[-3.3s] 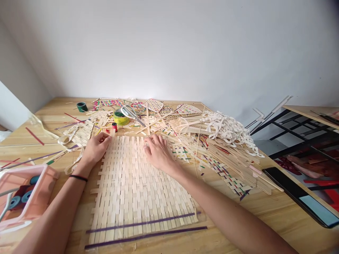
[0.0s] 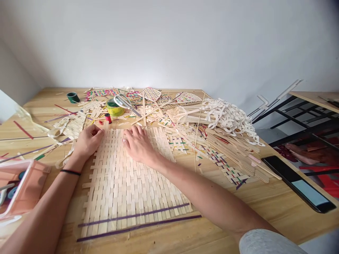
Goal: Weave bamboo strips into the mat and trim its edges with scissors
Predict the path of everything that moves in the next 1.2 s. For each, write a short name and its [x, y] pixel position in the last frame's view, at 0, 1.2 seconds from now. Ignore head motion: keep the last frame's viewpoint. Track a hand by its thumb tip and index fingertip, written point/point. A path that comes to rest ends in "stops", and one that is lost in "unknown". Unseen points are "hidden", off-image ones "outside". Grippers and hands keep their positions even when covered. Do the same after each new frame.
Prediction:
right hand: [124, 139]/[124, 137] [140, 116]/[136, 118]

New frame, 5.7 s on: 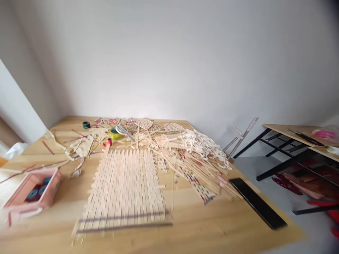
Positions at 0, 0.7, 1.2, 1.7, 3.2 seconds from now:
large woven bamboo mat: [126, 186] [126, 186] [126, 186] [126, 186] [124, 177]

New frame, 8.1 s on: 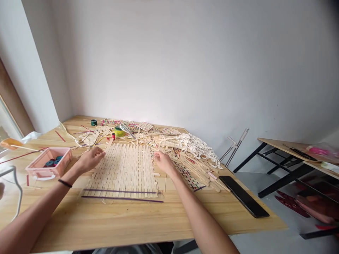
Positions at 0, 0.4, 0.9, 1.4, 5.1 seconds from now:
large woven bamboo mat: [125, 169] [126, 167] [126, 161] [127, 158] [127, 158]
left hand: [107, 153]/[103, 154] [104, 148]/[100, 148] [105, 146]/[100, 146] [104, 144]/[98, 148] [107, 153]/[96, 155]
right hand: [156, 157]/[153, 155] [154, 154]/[152, 153] [157, 148]/[158, 147] [157, 144]/[156, 149] [129, 196]/[127, 204]

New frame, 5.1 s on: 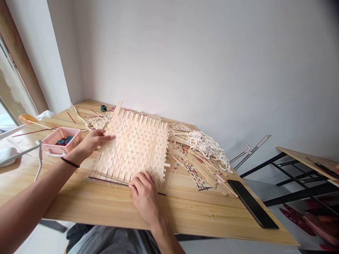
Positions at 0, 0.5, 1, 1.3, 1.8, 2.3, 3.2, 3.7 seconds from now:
large woven bamboo mat: [135, 147] [130, 146] [119, 124] [116, 119] [115, 115] [135, 147] [177, 139] [143, 158]
left hand: [115, 139]/[104, 139] [112, 138]/[101, 139] [98, 121]/[94, 121] [93, 117]/[88, 118] [91, 115]/[86, 116] [118, 136]/[109, 140] [116, 137]/[113, 143] unknown
right hand: [133, 183]/[131, 190] [132, 188]/[131, 196] [138, 180]/[131, 171] [129, 188]/[122, 186] [159, 186]/[146, 186] [175, 139]/[168, 144] [205, 144]/[202, 144] [172, 148]/[172, 151]

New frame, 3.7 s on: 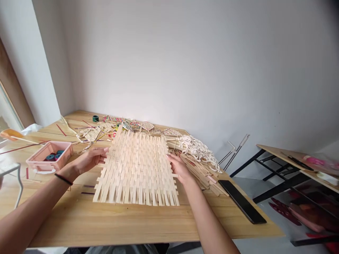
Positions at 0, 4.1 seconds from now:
white-handled scissors: [128, 126] [182, 138]
right hand: [165, 156]/[165, 158] [171, 148]/[169, 145]

